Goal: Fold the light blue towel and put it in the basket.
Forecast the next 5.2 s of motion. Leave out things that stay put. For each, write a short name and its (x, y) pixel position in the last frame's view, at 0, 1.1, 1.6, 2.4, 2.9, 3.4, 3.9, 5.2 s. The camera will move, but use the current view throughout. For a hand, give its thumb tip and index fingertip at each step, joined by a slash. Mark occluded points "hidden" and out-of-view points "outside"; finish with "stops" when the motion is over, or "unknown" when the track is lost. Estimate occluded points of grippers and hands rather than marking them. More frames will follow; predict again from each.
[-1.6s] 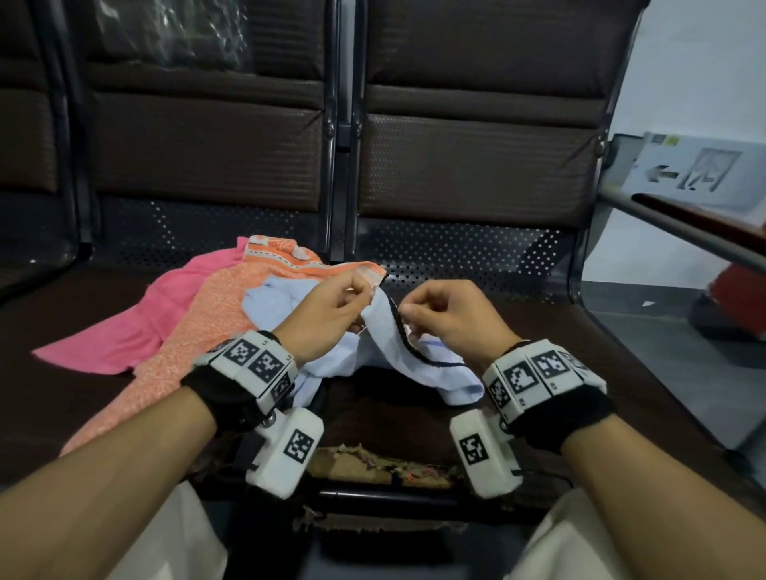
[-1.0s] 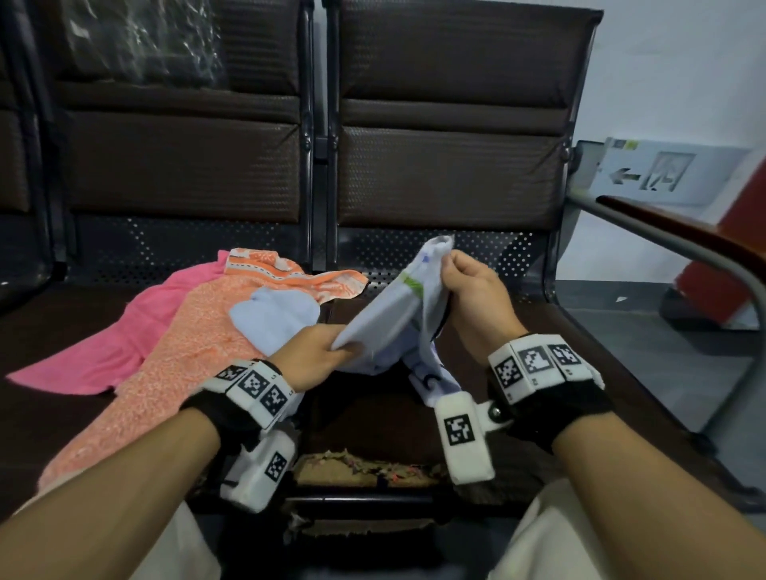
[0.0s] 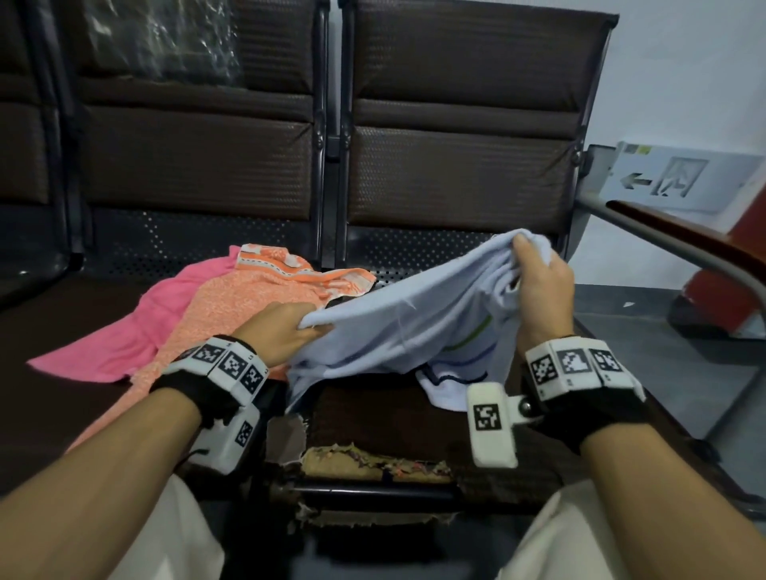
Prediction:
light blue striped towel: (419, 325) (370, 345) (386, 328) (371, 357) (369, 360) (390, 371) (375, 365) (369, 374)
left hand: (330, 326)/(316, 337) (347, 306)/(355, 308) (349, 317)/(332, 320) (339, 290)/(334, 273) (338, 288)/(337, 272) (383, 323)/(393, 328) (356, 296)/(358, 310) (359, 315)/(368, 314)
right hand: (516, 237)/(498, 245) (392, 297)/(397, 306) (439, 259)/(443, 265) (407, 295)/(405, 302) (396, 327)/(393, 321) (403, 307)/(398, 304) (386, 330)/(387, 333) (360, 317)/(370, 319)

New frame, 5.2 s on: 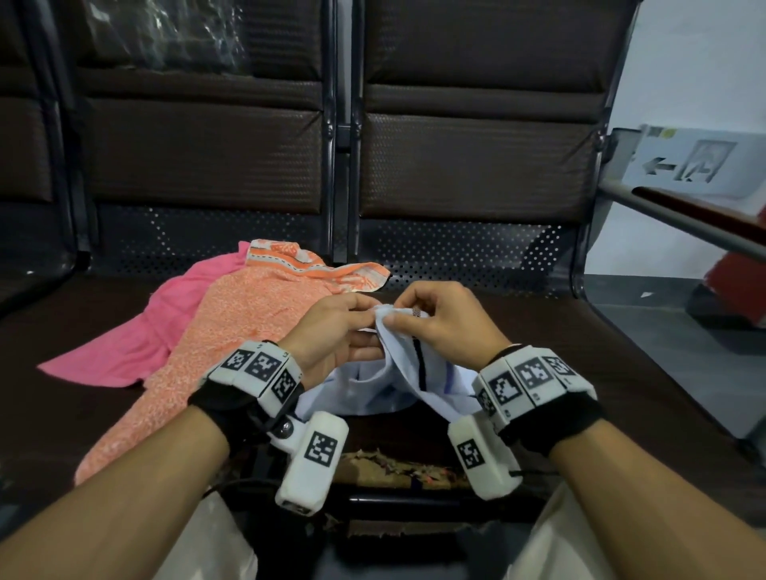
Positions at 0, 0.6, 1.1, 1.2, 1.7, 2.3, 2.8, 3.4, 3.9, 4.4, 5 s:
light blue striped towel: (395, 377) (387, 373) (368, 372) (354, 377) (371, 387) (380, 355) (430, 257) (428, 368) (408, 406) (408, 423) (406, 426)
left hand: (383, 314)/(392, 313) (370, 297)/(380, 304) (281, 301)/(296, 302) (265, 291)/(276, 289) (261, 284)/(268, 297) (274, 279)/(280, 272) (171, 28)/(173, 24) (315, 204)/(321, 206) (367, 263)/(375, 265) (399, 297)/(408, 289) (387, 303)/(410, 296)
right hand: (385, 317)/(394, 319) (381, 303)/(387, 315) (420, 415)/(439, 395) (425, 424)/(456, 397) (491, 375)/(489, 362) (522, 250)/(516, 255) (699, 25)/(702, 2) (542, 217)/(540, 210) (441, 279)/(429, 269) (407, 304)/(410, 303) (398, 309)/(413, 309)

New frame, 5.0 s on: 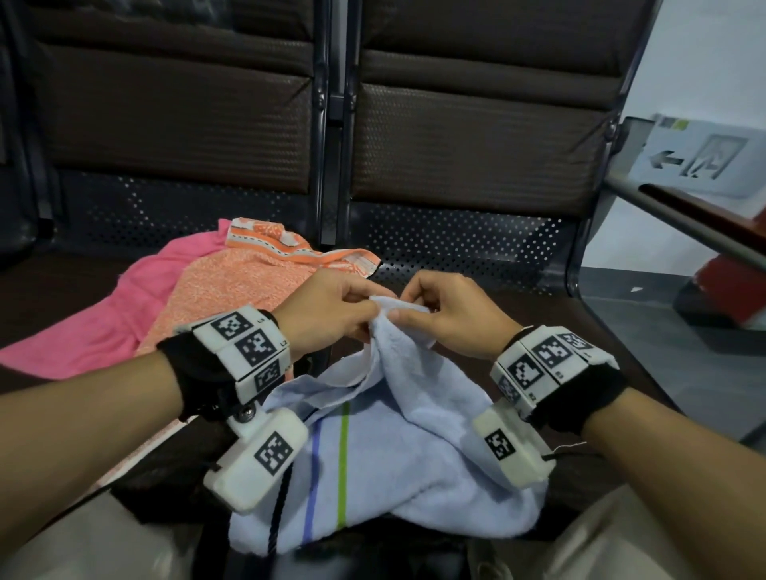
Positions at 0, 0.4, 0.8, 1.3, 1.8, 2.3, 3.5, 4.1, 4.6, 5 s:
light blue striped towel: (389, 442) (372, 418) (366, 454) (378, 470) (435, 148) (466, 578) (413, 405) (408, 381) (401, 375) (398, 404)
left hand: (375, 308)/(401, 302) (317, 260)/(335, 269) (371, 284)/(358, 299) (335, 294)/(342, 289) (369, 21)/(372, 29) (388, 422)/(389, 424) (401, 413)/(397, 402) (364, 363)/(368, 367) (365, 355)/(361, 351) (390, 385)/(382, 324)
right hand: (387, 316)/(402, 315) (412, 315)/(409, 288) (423, 322)/(433, 315) (471, 287)/(460, 301) (554, 45)/(529, 45) (537, 444)/(528, 436) (462, 460)/(438, 418) (442, 343)/(440, 344) (431, 359)/(463, 361) (412, 352)/(425, 338)

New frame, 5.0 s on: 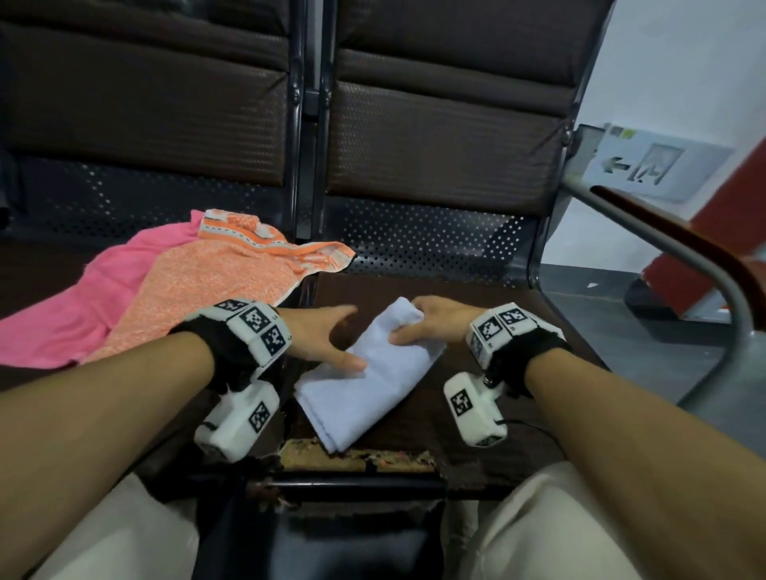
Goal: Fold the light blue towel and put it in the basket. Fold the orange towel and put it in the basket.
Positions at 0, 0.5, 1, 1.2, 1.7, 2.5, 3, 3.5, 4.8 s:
light blue striped towel: (371, 377) (510, 353) outside outside outside outside hidden hidden hidden
orange patterned towel: (209, 277) (209, 277) (209, 277) (209, 277) (209, 277) (209, 277) (191, 291) (200, 285) (375, 268)
left hand: (364, 364)/(357, 310) (447, 332)/(432, 310) (738, 439)/(725, 433) (733, 576)/(718, 541) outside (438, 329)/(442, 337) (188, 398)/(185, 359) (169, 332)/(168, 330) (307, 203)/(302, 199)
right hand: (385, 335)/(397, 323) (501, 242)/(527, 214) outside outside outside (468, 370)/(462, 366) (244, 329)/(235, 305) (233, 299)/(237, 309) (461, 220)/(466, 213)

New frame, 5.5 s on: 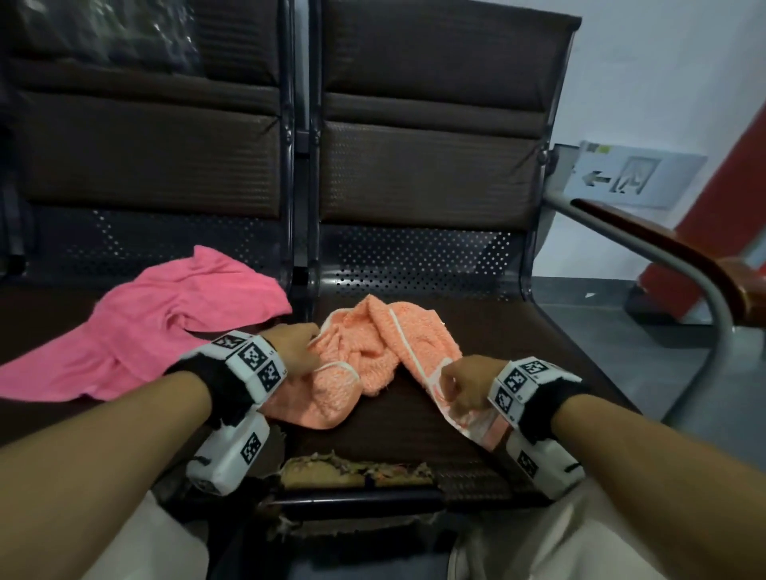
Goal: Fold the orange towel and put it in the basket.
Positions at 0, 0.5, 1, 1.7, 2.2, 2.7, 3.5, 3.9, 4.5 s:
orange patterned towel: (373, 353) (357, 348) (326, 356) (351, 320) (338, 340) (335, 361) (335, 350) (347, 381) (351, 387)
left hand: (322, 358)/(316, 341) (310, 303)/(320, 308) (335, 293)/(345, 296) (316, 253)/(310, 260) (318, 265)/(324, 277) (331, 277)/(341, 290) (256, 269)/(268, 268) (229, 265)/(246, 274) (249, 281)/(262, 302)
right hand: (450, 413)/(451, 395) (412, 351)/(420, 360) (347, 327)/(326, 322) (421, 266)/(412, 259) (362, 264)/(364, 272) (338, 280)/(348, 290) (396, 327)/(420, 320) (407, 366)/(440, 381) (434, 354)/(436, 344)

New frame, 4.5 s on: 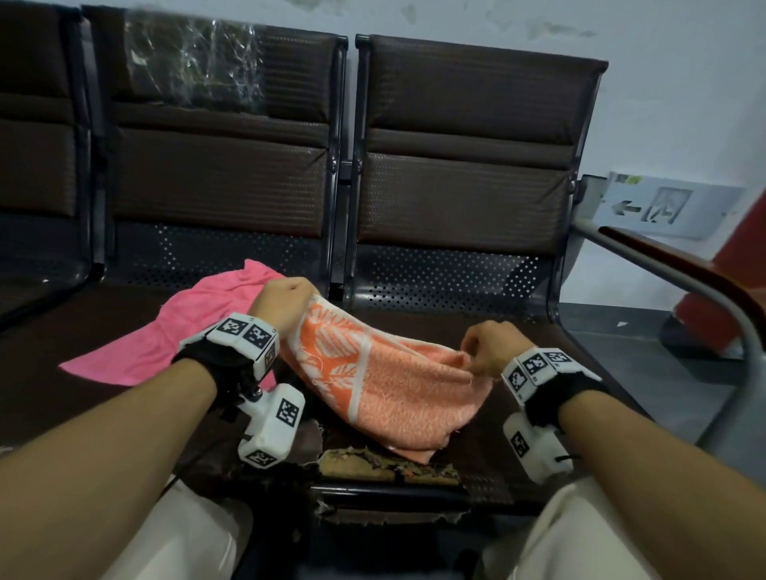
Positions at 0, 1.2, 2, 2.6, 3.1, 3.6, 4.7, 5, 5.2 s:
orange patterned towel: (389, 383) (377, 383) (374, 372) (377, 376) (380, 372) (380, 373) (366, 379) (390, 394) (413, 369)
left hand: (301, 289)/(312, 307) (313, 297)/(325, 312) (260, 279)/(268, 293) (262, 286)/(271, 301) (257, 284)/(266, 297) (266, 284)/(280, 296) (256, 294)/(267, 300) (314, 299)/(332, 306) (319, 245)/(343, 247)
right hand: (462, 365)/(464, 356) (446, 332)/(447, 338) (453, 353)/(475, 355) (491, 351)/(500, 358) (486, 319)/(491, 334) (474, 340)/(481, 338) (476, 391)/(490, 399) (503, 315)/(502, 328) (549, 250)/(538, 252)

